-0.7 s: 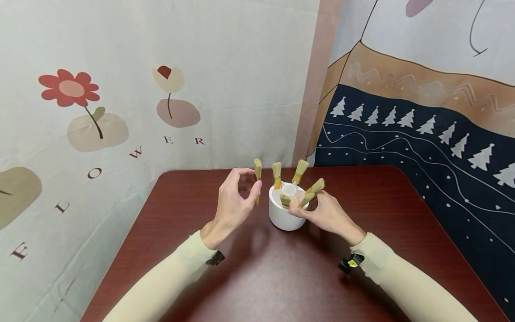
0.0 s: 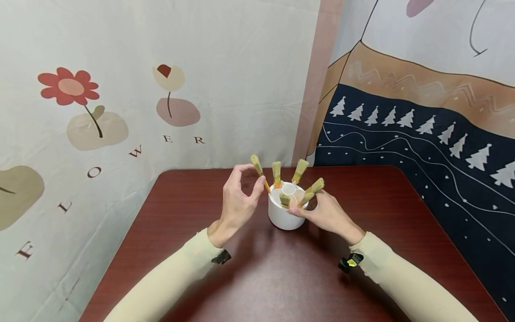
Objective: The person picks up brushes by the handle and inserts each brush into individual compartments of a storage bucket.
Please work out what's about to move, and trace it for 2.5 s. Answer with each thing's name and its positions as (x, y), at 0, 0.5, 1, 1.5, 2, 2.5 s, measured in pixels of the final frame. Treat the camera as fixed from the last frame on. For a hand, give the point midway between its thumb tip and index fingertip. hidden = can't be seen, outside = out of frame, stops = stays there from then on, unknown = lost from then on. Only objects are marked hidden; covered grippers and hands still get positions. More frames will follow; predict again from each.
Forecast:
small brush with orange handle: (261, 173) (266, 178) (269, 182) (270, 184) (271, 188) (271, 190)
left hand: (254, 173) (259, 180) (262, 183) (263, 185) (263, 187) (261, 191)

